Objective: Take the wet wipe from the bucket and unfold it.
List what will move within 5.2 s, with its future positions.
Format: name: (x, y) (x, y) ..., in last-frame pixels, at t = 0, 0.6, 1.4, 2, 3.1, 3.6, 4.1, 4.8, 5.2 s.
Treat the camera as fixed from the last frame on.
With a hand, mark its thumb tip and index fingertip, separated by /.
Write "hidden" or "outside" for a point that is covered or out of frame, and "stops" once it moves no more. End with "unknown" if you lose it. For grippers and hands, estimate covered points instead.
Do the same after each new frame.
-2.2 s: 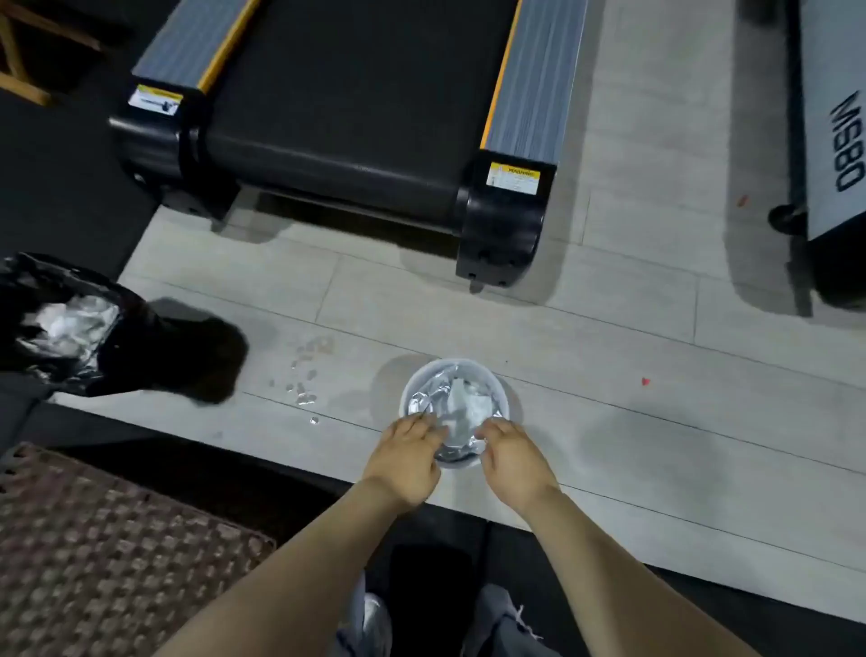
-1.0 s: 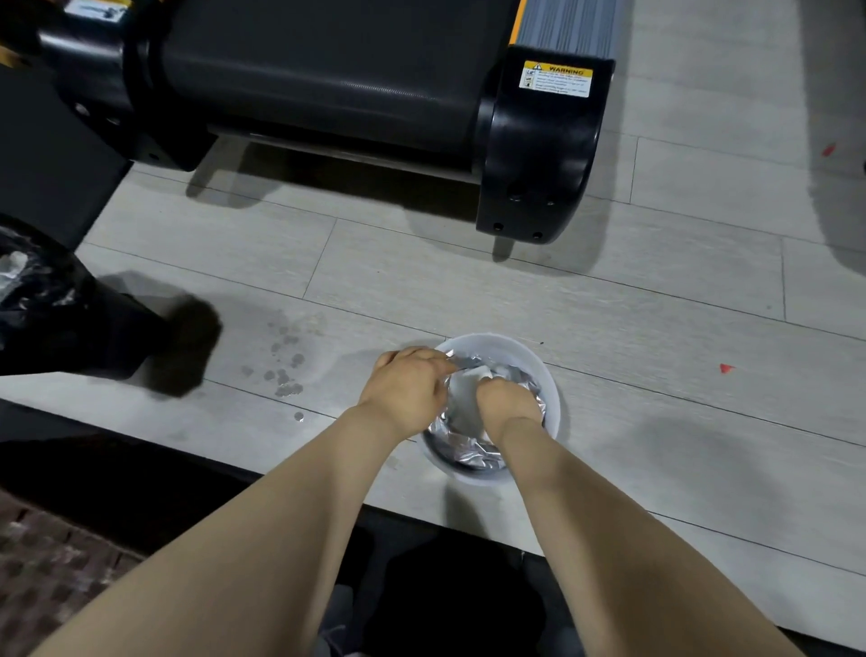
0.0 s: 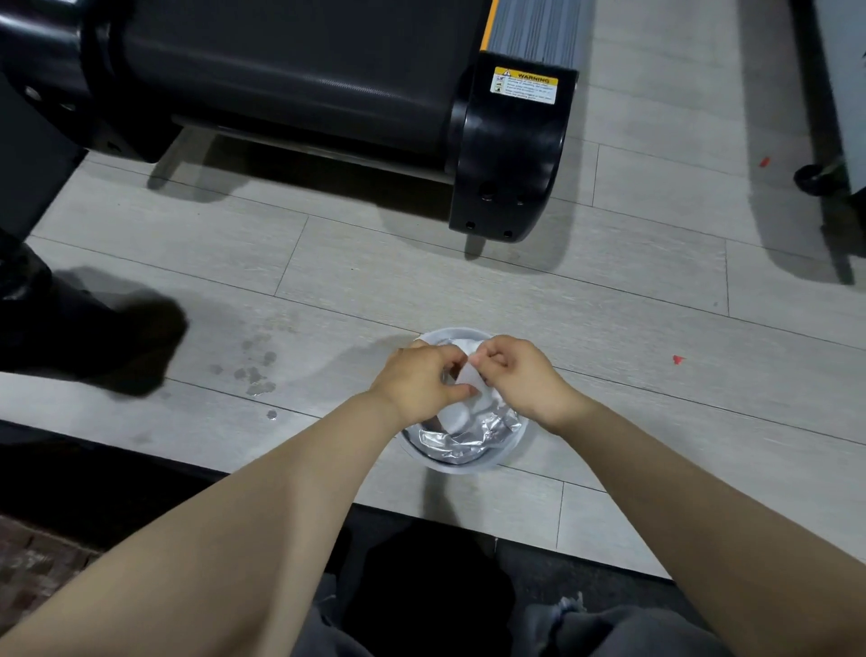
white wet wipe: (467, 363) (447, 351) (413, 346) (403, 332) (472, 346) (480, 349) (473, 352) (479, 363) (474, 364)
left hand: (473, 386)/(463, 372) (419, 332)/(435, 340) (390, 358)/(420, 334) (407, 327)/(420, 289) (461, 350)/(461, 354) (450, 351)/(450, 354) (434, 349)/(438, 349) (447, 350)/(442, 353) (422, 344)/(411, 336)
right hand: (471, 355)/(472, 365) (476, 372)/(477, 343) (485, 351)/(470, 335) (476, 348)/(485, 345) (484, 353)/(485, 359) (484, 361)/(480, 367) (493, 356)/(486, 378) (475, 357)/(484, 364) (494, 355)/(494, 362)

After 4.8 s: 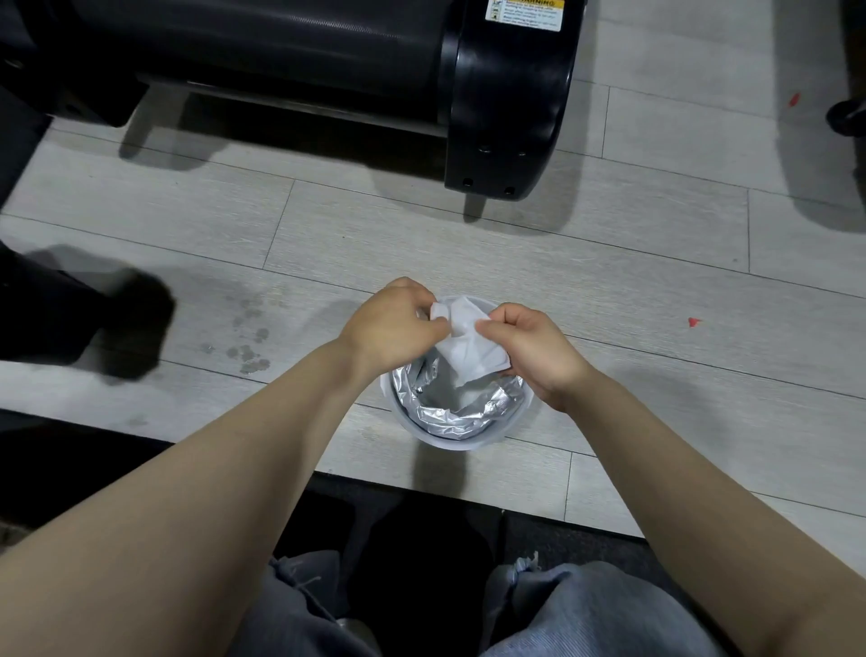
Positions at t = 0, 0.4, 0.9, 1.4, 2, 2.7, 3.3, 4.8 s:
white wet wipe: (467, 339) (464, 335) (466, 329) (470, 343) (403, 325) (350, 277) outside hidden
left hand: (445, 320)/(439, 324) (417, 315)/(405, 306) (460, 327)/(448, 324) (460, 327)/(456, 327) (313, 256)/(316, 258) (315, 230)/(322, 226) outside unknown
right hand: (475, 327)/(485, 335) (496, 325)/(496, 332) (475, 325)/(461, 320) (477, 329)/(459, 320) (525, 342)/(515, 338) (467, 390)/(465, 390) outside unknown

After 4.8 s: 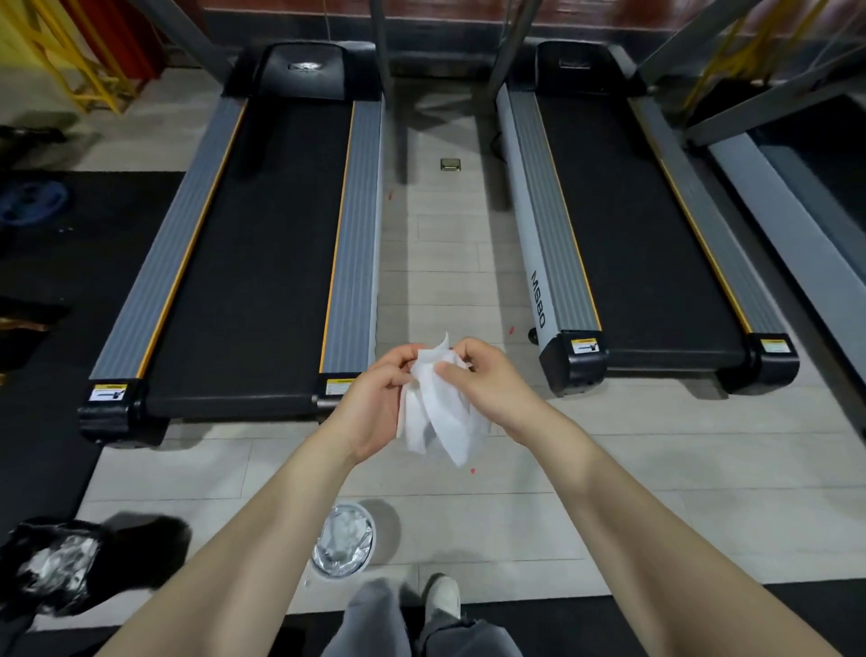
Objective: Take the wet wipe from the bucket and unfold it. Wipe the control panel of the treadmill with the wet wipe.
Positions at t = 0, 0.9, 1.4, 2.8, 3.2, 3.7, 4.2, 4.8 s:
white wet wipe: (440, 404) (418, 101) outside outside outside outside outside outside
left hand: (414, 381)/(436, 358) (396, 62)/(394, 75) outside outside outside outside outside outside
right hand: (439, 365)/(448, 371) (442, 75)/(425, 82) outside outside outside outside outside outside

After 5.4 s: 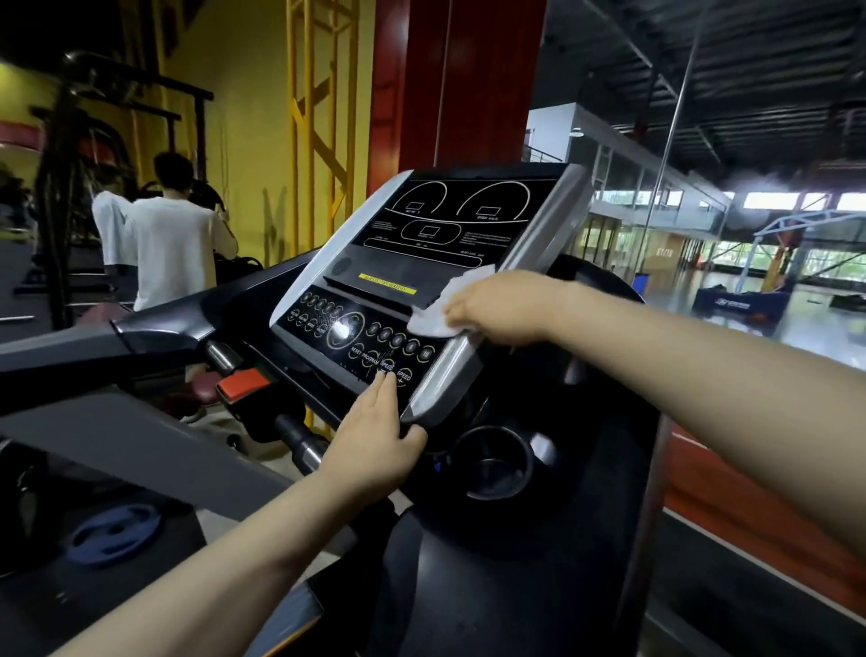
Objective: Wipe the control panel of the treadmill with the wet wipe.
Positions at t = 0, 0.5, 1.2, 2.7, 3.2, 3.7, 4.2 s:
white wet wipe: (447, 305) (443, 295) (450, 287) (370, 327) (355, 310) (393, 365) (430, 270)
left hand: (416, 419)/(388, 364) (420, 384)/(400, 353) (358, 392)/(335, 360) (343, 422)/(345, 395) (341, 423)/(347, 405) (343, 419)/(343, 381) (344, 415)/(343, 371)
right hand: (484, 328)/(470, 332) (469, 314)/(461, 319) (483, 296)/(461, 292) (389, 370)/(357, 340) (373, 348)/(349, 313) (420, 384)/(394, 380) (451, 295)/(435, 289)

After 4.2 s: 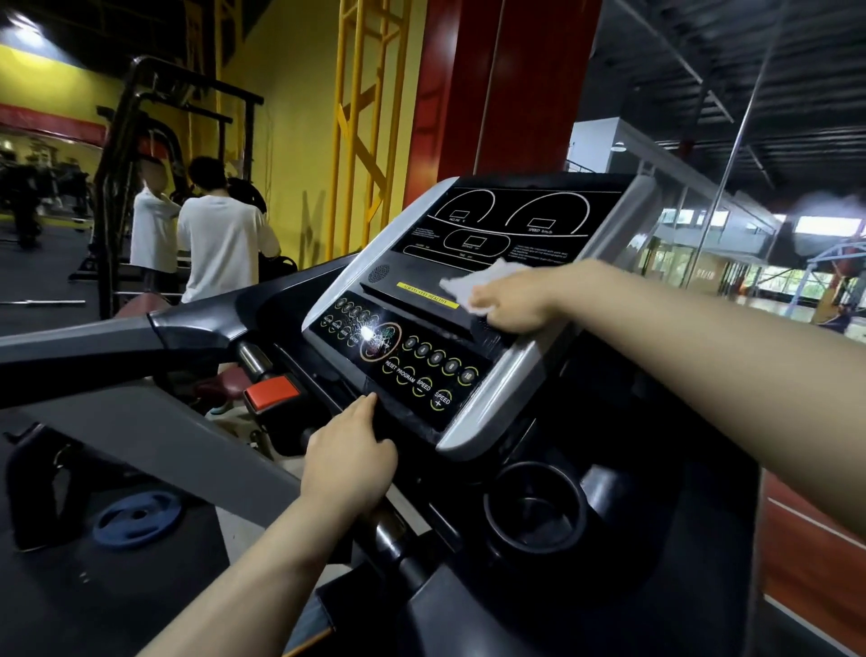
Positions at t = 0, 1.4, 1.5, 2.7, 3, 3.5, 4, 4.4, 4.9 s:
white wet wipe: (476, 284) (435, 289) (437, 290) (435, 394) (393, 314) (432, 429) (566, 279) (516, 370) (532, 338)
left hand: (376, 439)/(377, 389) (374, 383)/(361, 361) (373, 384)/(362, 360) (360, 393)/(359, 372) (355, 397)/(362, 372) (349, 397)/(357, 372) (404, 403)/(414, 364) (456, 362)/(474, 341) (417, 373)/(432, 351)
right hand: (498, 314)/(480, 305) (458, 305)/(429, 293) (460, 309)/(433, 308) (464, 431)/(438, 429) (416, 357)/(393, 317) (462, 470)/(443, 473) (602, 308)/(556, 282) (515, 380)/(520, 405) (539, 337)/(519, 330)

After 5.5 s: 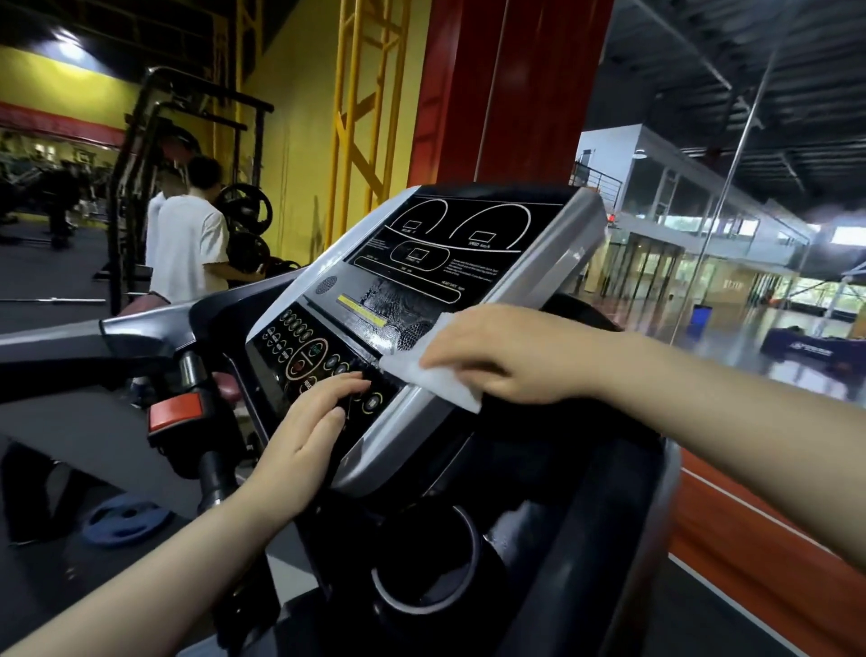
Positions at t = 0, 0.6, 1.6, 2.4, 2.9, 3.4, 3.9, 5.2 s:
white wet wipe: (433, 366) (571, 197) (327, 519) (319, 531) (390, 427) (457, 342) (546, 383) (497, 425)
left hand: (339, 410)/(373, 384) (339, 410)/(373, 386) (297, 391)/(332, 374) (293, 391)/(330, 376) (274, 386)/(312, 367) (285, 387)/(321, 369) (355, 427)/(386, 402) (356, 433)/(390, 404)
right hand: (465, 373)/(430, 365) (600, 198)/(584, 196) (336, 483)/(327, 474) (319, 513)/(314, 502) (399, 410)/(399, 407) (478, 328)/(457, 322) (570, 373)/(553, 364) (510, 473)/(485, 402)

